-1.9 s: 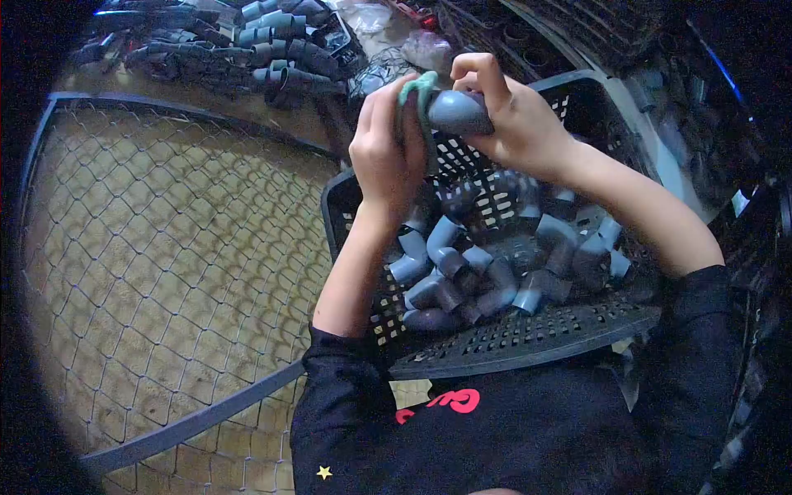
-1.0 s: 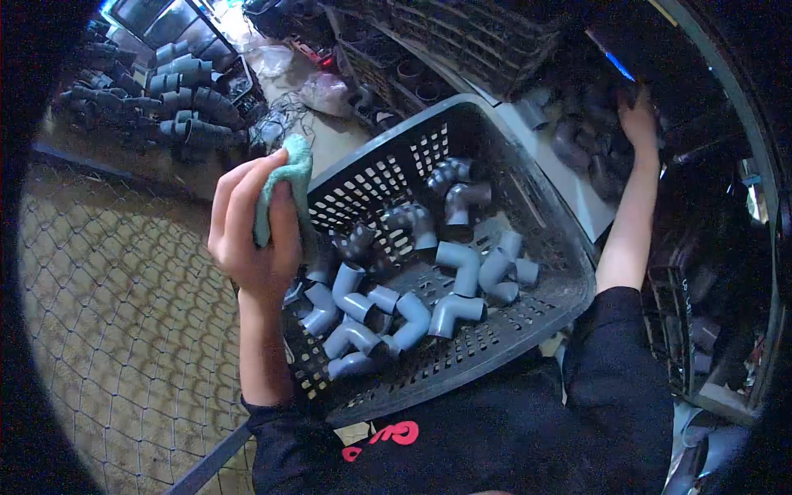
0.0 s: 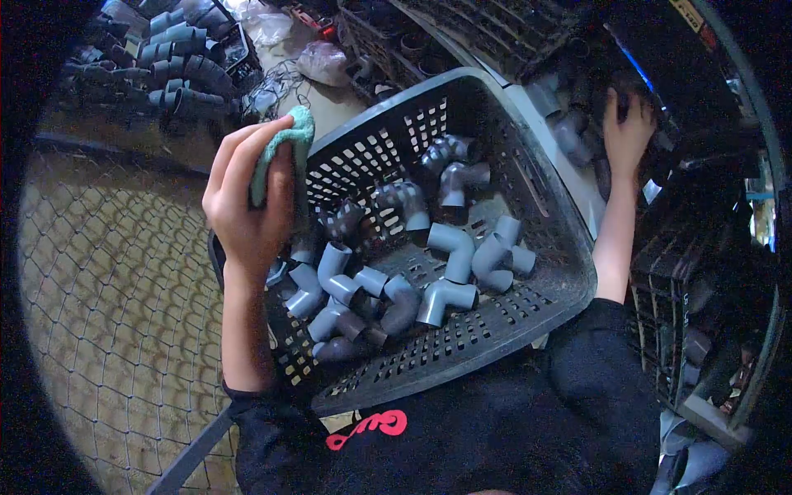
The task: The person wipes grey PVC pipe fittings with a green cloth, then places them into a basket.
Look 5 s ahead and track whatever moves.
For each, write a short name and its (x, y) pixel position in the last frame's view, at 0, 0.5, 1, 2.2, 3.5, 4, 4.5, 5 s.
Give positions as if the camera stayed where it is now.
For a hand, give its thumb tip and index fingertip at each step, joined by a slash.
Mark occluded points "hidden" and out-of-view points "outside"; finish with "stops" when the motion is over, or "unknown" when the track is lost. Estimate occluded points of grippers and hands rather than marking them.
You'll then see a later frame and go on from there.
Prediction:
green cloth: (286, 148) (299, 152) (315, 154) (331, 156) (366, 169) (372, 176) (376, 174) (387, 184)
grey PVC elbow fitting: hidden hidden hidden (602, 190) (595, 182) (585, 155) (585, 155) (567, 156)
left hand: (276, 144)/(278, 121) (289, 152)/(293, 126) (307, 156)/(311, 131) (325, 155)/(333, 134) (356, 173)/(366, 150) (364, 177)/(376, 155) (365, 173)/(381, 156) (378, 185)/(393, 164)
right hand: (608, 91)/(627, 87) (565, 148)/(585, 124) (570, 154)/(589, 131) (682, 131)/(690, 144) (592, 195)/(617, 178) (615, 56)/(623, 36) (621, 106)/(639, 95) (568, 174)/(589, 154)

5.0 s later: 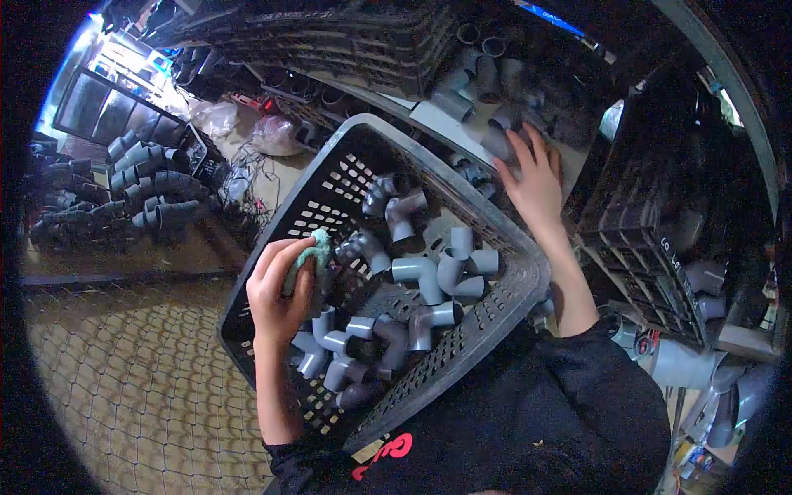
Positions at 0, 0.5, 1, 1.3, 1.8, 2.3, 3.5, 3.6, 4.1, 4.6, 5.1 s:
green cloth: (312, 257) (311, 260) (312, 260) (308, 260) (312, 264) (258, 238) (202, 240) (217, 231) (225, 220) (223, 223) (242, 233)
grey PVC elbow fitting: (366, 247) (366, 247) (366, 247) (366, 247) (366, 247) (366, 247) (244, 231) (249, 218) (262, 202) (254, 209) (242, 205)
grey PVC elbow fitting: (500, 141) (493, 128) (539, 75) (526, 81) (528, 83) hidden hidden hidden hidden hidden hidden
left hand: (306, 260)/(308, 240) (306, 262)/(307, 242) (308, 262)/(309, 244) (304, 264)/(305, 244) (307, 267)/(309, 247) (242, 225)/(243, 204) (200, 251)/(183, 237) (232, 247)/(218, 227) (238, 237)/(220, 212) (227, 236)/(208, 213) (258, 256)/(248, 232)
right hand: (498, 163)/(511, 132) (495, 148)/(508, 120) (529, 87)/(555, 70) (528, 95)/(539, 62) (556, 126)/(584, 110) (298, 162)/(321, 136) (225, 219)/(229, 229) (228, 205)/(232, 217) (263, 227)/(244, 187) (239, 183)/(235, 207) (246, 194)/(236, 201)

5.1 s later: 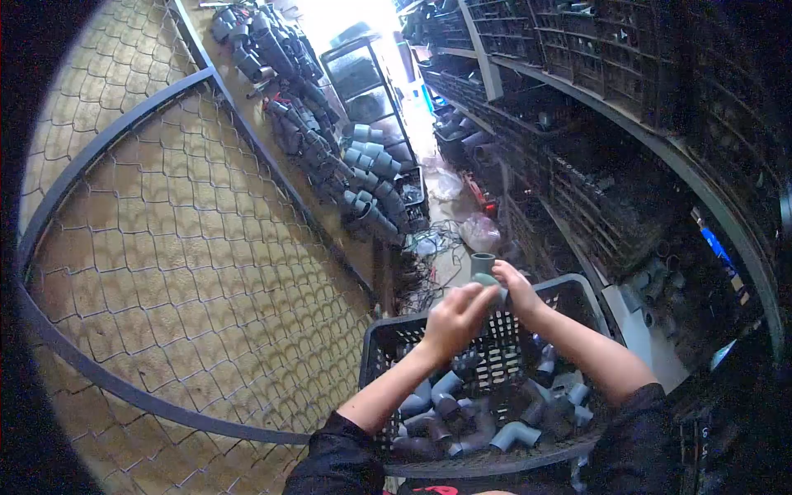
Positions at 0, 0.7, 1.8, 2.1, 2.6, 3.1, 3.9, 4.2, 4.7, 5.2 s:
grey PVC elbow fitting: (485, 271) (491, 299) (489, 282) (485, 276) (493, 297) (496, 299) (495, 289) (492, 273) stops
left hand: (481, 307)/(494, 290) (474, 288)/(477, 269) (475, 298)/(485, 280) (489, 311)/(505, 296) (476, 293)/(484, 272) (472, 283)/(476, 264) (477, 289)/(484, 270) (480, 297)/(485, 279) (490, 313)/(501, 296) (481, 309)/(494, 293)
right hand: (495, 268)/(480, 265) (487, 283)/(480, 271) (499, 257)/(476, 275) (501, 251)/(478, 269) (487, 264)/(477, 284) (493, 261)/(488, 295) (499, 256)/(482, 274) (492, 258)/(484, 273) (507, 253)/(487, 269) (499, 258)/(476, 269)

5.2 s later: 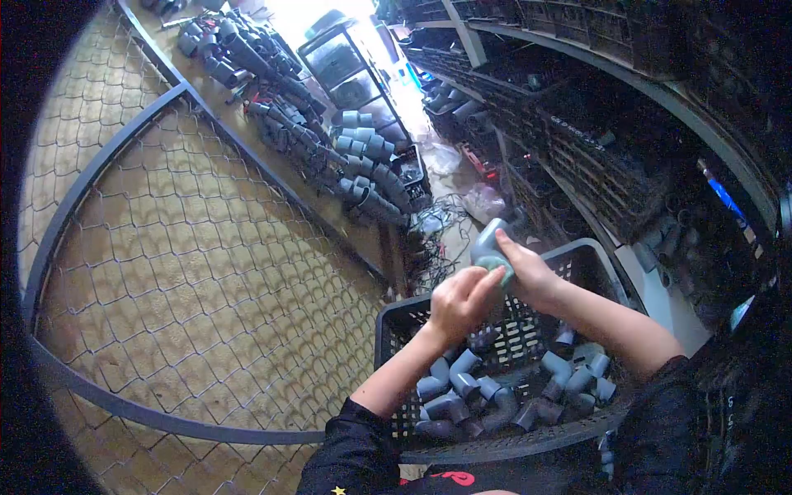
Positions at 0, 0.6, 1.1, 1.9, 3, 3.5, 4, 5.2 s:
green cloth: (494, 271) (483, 268) (503, 279) (495, 275) (501, 292) (490, 277) (481, 270) (481, 268)
grey PVC elbow fitting: (489, 244) (492, 247) (485, 249) (486, 245) (491, 261) (503, 271) (499, 272) (512, 261)
left hand: (488, 285)/(499, 267) (483, 281)/(488, 263) (499, 299)/(518, 284) (498, 289)/(501, 268) (504, 305)/(512, 284) (493, 287)/(492, 265) (487, 282)/(487, 259) (486, 280)/(489, 254)
right hand: (501, 228)/(479, 242) (500, 222)/(478, 246) (498, 227)/(481, 234) (494, 233)/(491, 229) (496, 241)/(504, 253) (494, 251)/(506, 261) (491, 254)/(504, 262) (539, 197)/(523, 228)

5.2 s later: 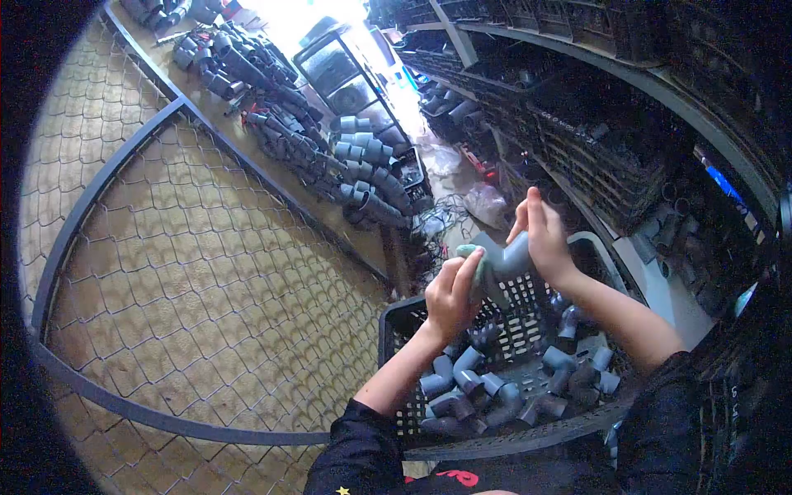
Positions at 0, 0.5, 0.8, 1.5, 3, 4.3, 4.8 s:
green cloth: (475, 265) (478, 265) (463, 261) (445, 260) (493, 272) (479, 270) (479, 269)
grey PVC elbow fitting: (505, 256) (488, 252) (488, 259) (474, 253) (495, 237) (487, 257) (504, 271)
left hand: (481, 277)/(481, 250) (481, 276)/(476, 255) (457, 257)/(453, 242) (440, 251)/(438, 234) (491, 289)/(497, 264) (481, 281)/(485, 256) (478, 276)/(478, 253)
right hand: (528, 192)/(515, 224) (489, 230)/(477, 239) (485, 238)/(473, 240) (472, 273)/(468, 239) (491, 225)/(504, 222) (488, 237)/(479, 236) (487, 235)/(485, 232)

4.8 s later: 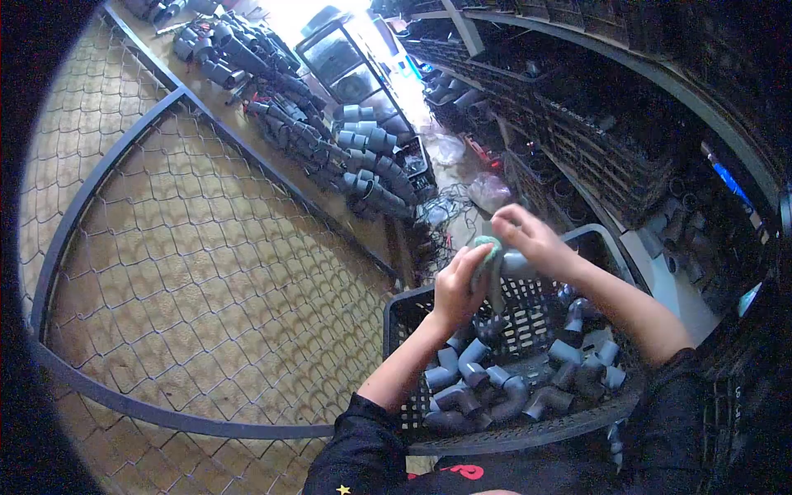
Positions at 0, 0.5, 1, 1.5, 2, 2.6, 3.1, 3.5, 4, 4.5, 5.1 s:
green cloth: (488, 260) (492, 258) (497, 258) (507, 266) (512, 280) (500, 266) (480, 264) (468, 263) (479, 269) (468, 262) (471, 249)
grey PVC elbow fitting: (514, 262) (501, 233) (509, 252) (498, 245) (497, 253) (495, 252) (498, 253) (486, 255) (490, 253) (490, 255) (489, 249)
left hand: (486, 267)/(487, 243) (492, 272)/(494, 248) (500, 271)/(501, 250) (510, 283)/(517, 261) (512, 300)/(529, 282) (496, 281)/(509, 265) (480, 261)/(477, 235) (472, 262)/(467, 236) (479, 277)/(479, 253) (467, 252)/(467, 232) (474, 260)/(473, 238)
right hand: (497, 225)/(493, 222) (503, 215)/(495, 219) (501, 218)/(485, 242) (501, 214)/(484, 250) (489, 235)/(485, 255) (493, 230)/(480, 247) (521, 221)/(498, 216) (509, 250)/(499, 220) (498, 261)/(509, 256) (503, 237)/(501, 241) (496, 231)/(487, 220)

